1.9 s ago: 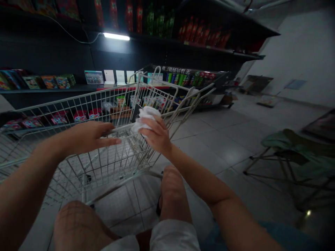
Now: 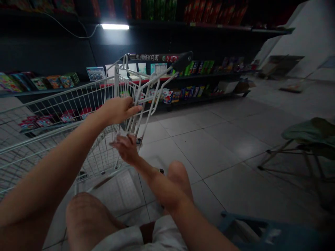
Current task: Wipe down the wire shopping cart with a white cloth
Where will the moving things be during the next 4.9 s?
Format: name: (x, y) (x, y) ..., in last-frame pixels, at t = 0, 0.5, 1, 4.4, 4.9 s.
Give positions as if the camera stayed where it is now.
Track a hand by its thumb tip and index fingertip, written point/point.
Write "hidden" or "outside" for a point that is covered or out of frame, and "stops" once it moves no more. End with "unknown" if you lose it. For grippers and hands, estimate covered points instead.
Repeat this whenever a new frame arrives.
wire shopping cart: (89, 125) (79, 124) (76, 125) (95, 122) (97, 120)
white cloth: (121, 140) (125, 152) (130, 129) (101, 145) (100, 143)
left hand: (138, 106)/(129, 107) (124, 106)/(119, 106) (121, 105)/(117, 106) (40, 117)/(54, 115) unknown
right hand: (118, 148)/(112, 147) (125, 156)/(123, 158) (131, 139)/(124, 138) (96, 154)/(93, 151) (95, 153)/(92, 150)

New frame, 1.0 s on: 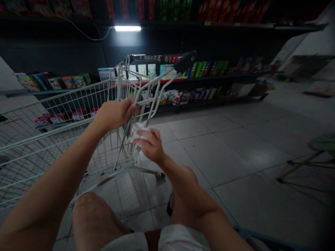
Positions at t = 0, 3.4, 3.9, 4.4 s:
wire shopping cart: (89, 125) (108, 124) (111, 122) (115, 119)
white cloth: (140, 131) (110, 145) (109, 144) hidden
left hand: (134, 106)/(129, 107) (57, 117)/(69, 116) unknown
right hand: (141, 142)/(134, 140) (105, 155)/(103, 151) (104, 154)/(101, 150) unknown

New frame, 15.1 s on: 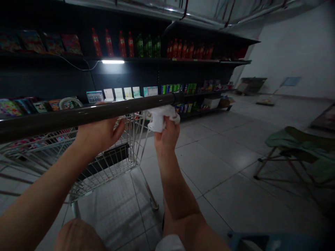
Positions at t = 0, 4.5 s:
wire shopping cart: (92, 153) (99, 138)
white cloth: (161, 117) (107, 128)
left hand: (123, 120)/(122, 112) (79, 137)/(73, 123)
right hand: (166, 114)/(166, 112) (107, 137)/(105, 128)

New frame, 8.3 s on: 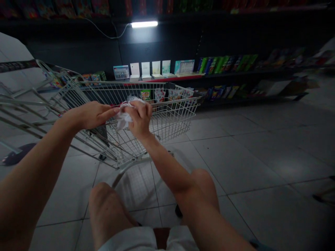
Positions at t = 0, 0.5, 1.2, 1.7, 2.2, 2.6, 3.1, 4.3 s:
wire shopping cart: (123, 119) (121, 122) (124, 121) (123, 119) (124, 119) (123, 119) (123, 120) (115, 123)
white cloth: (127, 114) (130, 143) (148, 150) (139, 139) (154, 118) (157, 152) (155, 142) (181, 104)
left hand: (119, 111)/(112, 120) (119, 115)/(105, 124) (123, 119)/(106, 122) (123, 122)/(106, 122) (123, 123)/(107, 120) (122, 125)/(107, 121) (123, 125)/(107, 120) (97, 126)/(87, 126)
right hand: (128, 120)/(121, 116) (125, 153)/(125, 144) (149, 150)/(147, 149) (141, 142)/(140, 141) (159, 120)/(156, 117) (157, 153)/(156, 151) (158, 132)/(158, 129) (184, 99)/(181, 102)

